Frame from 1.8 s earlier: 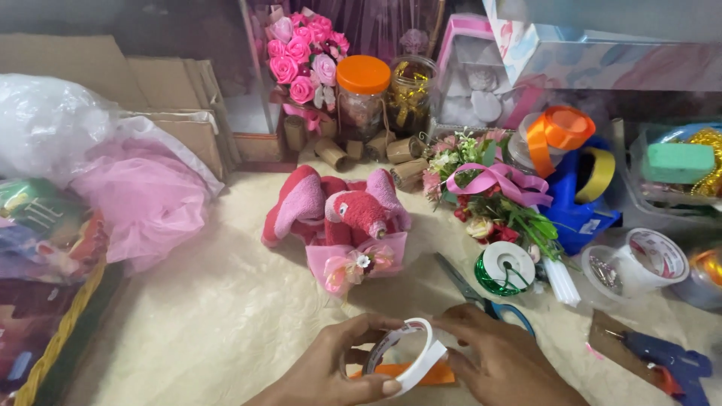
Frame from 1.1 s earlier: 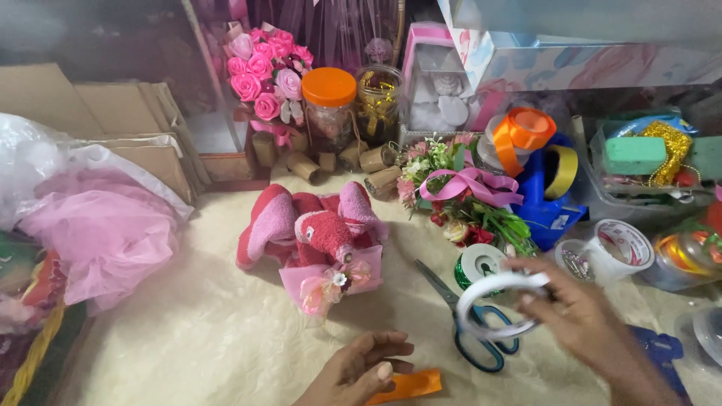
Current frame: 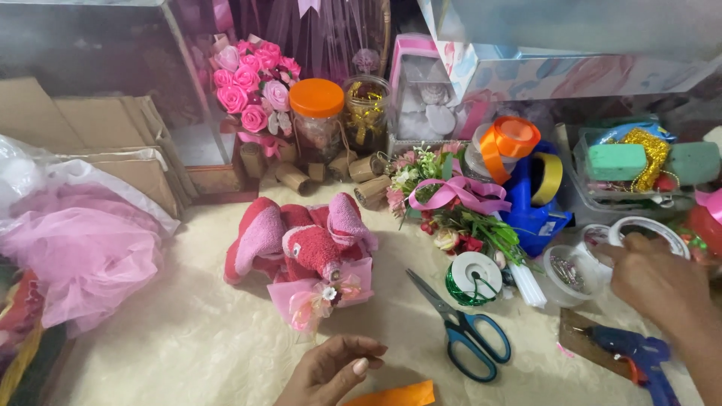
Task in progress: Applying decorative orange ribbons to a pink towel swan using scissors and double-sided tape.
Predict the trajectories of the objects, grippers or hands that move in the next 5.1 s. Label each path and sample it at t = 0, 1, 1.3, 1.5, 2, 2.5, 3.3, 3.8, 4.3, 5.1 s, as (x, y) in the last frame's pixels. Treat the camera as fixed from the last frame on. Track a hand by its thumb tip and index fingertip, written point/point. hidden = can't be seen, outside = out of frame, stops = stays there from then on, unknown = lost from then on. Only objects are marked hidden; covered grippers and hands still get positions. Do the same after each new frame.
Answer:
narrow white tape roll: (649, 242) (655, 230) (609, 254) (456, 323) (631, 236) (609, 242) (602, 243) (606, 249) (598, 260) (598, 260)
wider white double-sided tape roll: (600, 248) (612, 240) (553, 260) (412, 350) (377, 352) (376, 349) (374, 351) (368, 353) (378, 366) (360, 363)
left hand: (366, 364)/(378, 348) (371, 369)/(378, 350) (371, 367)/(379, 349) (369, 371)/(369, 317) (362, 355)/(365, 315) (360, 345)/(363, 314) (360, 346)/(361, 317) (373, 362)/(363, 319) (372, 353)/(377, 309) (372, 370)/(364, 305)
right hand: (633, 269)/(594, 247) (632, 274)/(622, 259) (587, 310)/(581, 289) (466, 378)/(455, 362) (622, 272)/(610, 253) (602, 257)/(603, 249) (599, 249)/(594, 244) (595, 260)/(593, 248) (408, 349)/(385, 301) (412, 322)/(397, 300)

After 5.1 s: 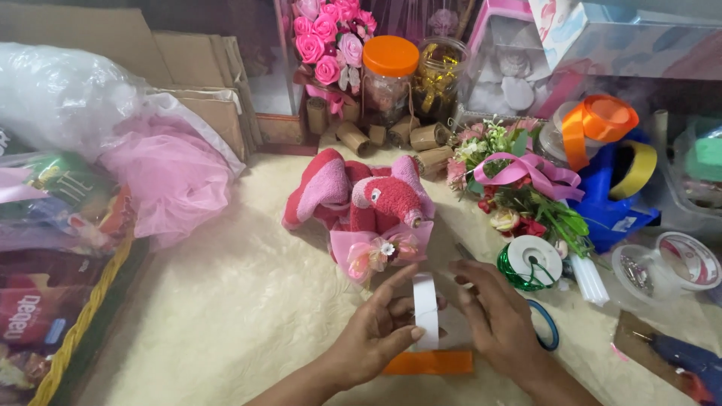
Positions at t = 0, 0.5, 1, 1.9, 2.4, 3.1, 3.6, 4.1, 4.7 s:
wider white double-sided tape roll: (425, 312) (428, 321) (428, 325) (423, 334) (433, 326) (446, 357) (467, 354) (445, 332) (457, 350)
left hand: (421, 328)/(418, 267) (426, 337)/(426, 270) (420, 337)/(430, 278) (414, 319)/(418, 302) (423, 323)/(421, 303) (427, 329)/(425, 307) (441, 319)/(434, 295) (424, 300)/(431, 293) (442, 341)/(448, 331)
right hand: (465, 292)/(452, 268) (445, 316)/(447, 318) (458, 312)/(444, 291) (442, 320)/(428, 308) (457, 313)/(450, 308) (477, 342)/(484, 360) (491, 367)/(486, 377) (630, 319)/(654, 306) (461, 353)/(431, 305)

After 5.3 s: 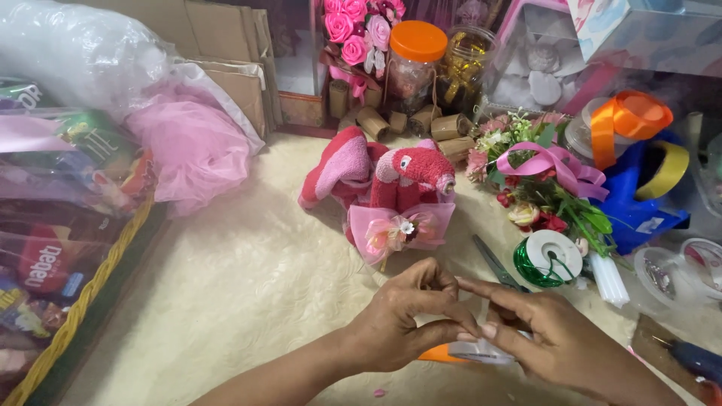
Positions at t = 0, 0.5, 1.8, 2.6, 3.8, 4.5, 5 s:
wider white double-sided tape roll: (485, 348) (513, 367) (513, 328) (489, 305) (498, 300) (510, 316) (501, 308)
orange ribbon strip: (440, 354) (440, 354) (440, 354) (453, 293) hidden (464, 253) (490, 240)
left hand: (471, 334)/(478, 325) (475, 302)/(479, 284) (349, 336)/(349, 306) (410, 260)/(437, 247) (486, 260)/(467, 263) (452, 237)/(479, 243) (468, 240)/(491, 228)
right hand: (481, 326)/(452, 275) (502, 332)/(472, 289) (530, 318)/(494, 277) (516, 299)/(488, 282) (489, 278)/(479, 273) (503, 280)/(501, 306) (500, 275)/(496, 297)

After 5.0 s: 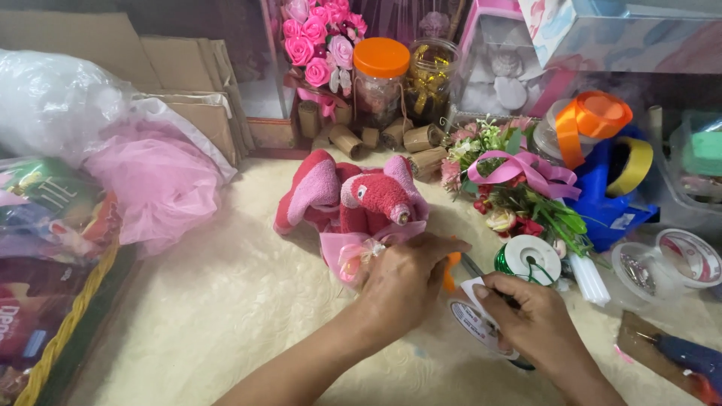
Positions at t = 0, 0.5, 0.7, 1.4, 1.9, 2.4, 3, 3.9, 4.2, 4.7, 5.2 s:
wider white double-sided tape roll: (483, 324) (484, 321) (484, 321) (485, 322) (486, 323) (483, 320) (474, 316) (477, 315) (474, 314) (468, 312) (466, 310)
orange ribbon strip: (451, 272) (463, 265) (463, 265) (467, 267) (467, 267) (464, 271) (459, 269) (461, 261) (463, 261) (456, 248) (455, 243)
left hand: (442, 259)/(464, 245) (452, 267)/(470, 241) (452, 266)/(469, 241) (453, 273)/(473, 245) (452, 275)/(473, 246) (459, 280)/(470, 240) (455, 268)/(471, 241) (467, 274)/(462, 287) (462, 271)/(460, 287) (460, 260)/(450, 279) (459, 254)/(438, 285)
right hand: (479, 290)/(478, 313) (476, 288)/(483, 317) (476, 288)/(484, 313) (476, 288)/(481, 311) (478, 289)/(481, 310) (472, 287)/(483, 312) (468, 291)/(453, 284) (475, 284)/(468, 252) (468, 289)/(463, 256) (465, 293)/(459, 253) (462, 294)/(449, 269)

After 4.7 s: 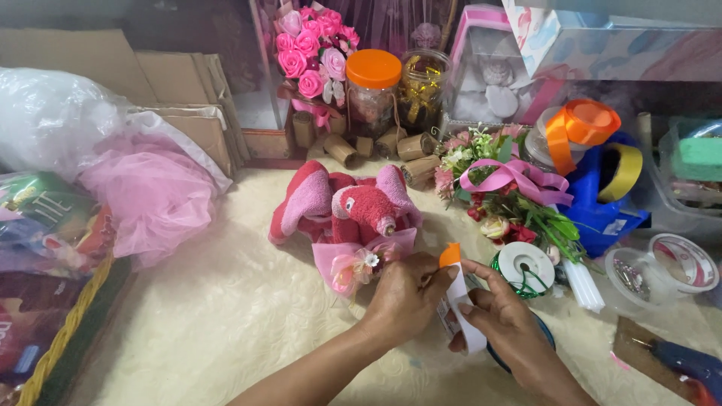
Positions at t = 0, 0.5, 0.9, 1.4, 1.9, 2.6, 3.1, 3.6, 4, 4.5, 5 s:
wider white double-sided tape roll: (463, 320) (461, 318) (460, 319) (459, 331) (460, 331) (469, 339) (468, 347) (469, 353) (472, 332) (462, 320) (461, 325)
orange ribbon strip: (449, 256) (448, 251) (448, 250) (447, 254) (448, 247) (461, 242) (469, 246) (464, 245) (458, 243) (445, 250) (443, 245)
left hand: (453, 268)/(444, 287) (451, 262)/(431, 294) (455, 259)/(443, 297) (450, 258)/(432, 286) (452, 258)/(468, 260) (460, 294)/(483, 267) (436, 290)/(446, 286) (432, 287)/(451, 273) (454, 280)/(474, 259) (457, 265)/(477, 269) (452, 261)/(479, 261)
right hand: (459, 301)/(453, 260) (456, 302)/(443, 277) (454, 301)/(442, 277) (458, 302)/(461, 305) (457, 301)/(465, 308) (468, 296)/(473, 299) (470, 302)/(471, 309) (472, 307)/(475, 316) (473, 298)/(481, 308) (464, 306)/(471, 303) (463, 310)/(455, 288)

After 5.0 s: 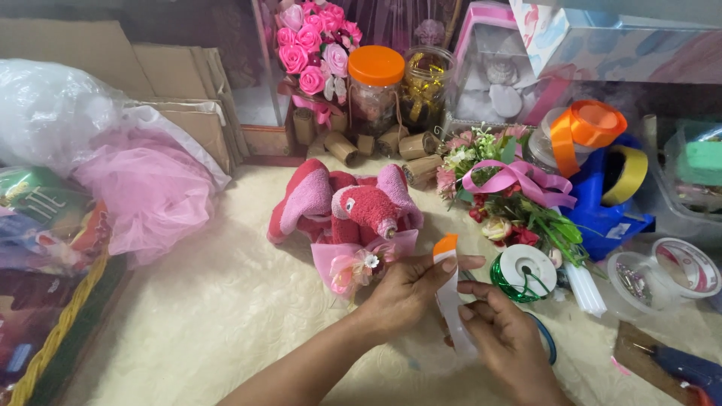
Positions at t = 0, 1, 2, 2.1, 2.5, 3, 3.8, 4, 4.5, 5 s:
wider white double-sided tape roll: (461, 327) (462, 326) (444, 289) (442, 290) (450, 294) (451, 293) (437, 278) stops
orange ribbon strip: (446, 246) (448, 259) (459, 322) (447, 263) (435, 300) (426, 336) (429, 324) (422, 325) (429, 342) (435, 370)
left hand: (455, 262)/(481, 262) (468, 282)/(481, 255) (438, 324)/(464, 298) (405, 324)/(423, 284) (423, 277)/(451, 345) (441, 324)/(448, 338) (433, 322)/(433, 335) (424, 322)/(419, 336) (437, 338)/(445, 329) (442, 311)/(454, 321)
right hand: (464, 312)/(456, 289) (458, 301)/(451, 288) (457, 307)/(462, 268) (452, 315)/(462, 274) (459, 331)/(465, 291) (446, 338)/(457, 292) (455, 323)/(437, 277) (449, 315)/(435, 274) (447, 312)/(452, 304) (453, 372)/(445, 368)

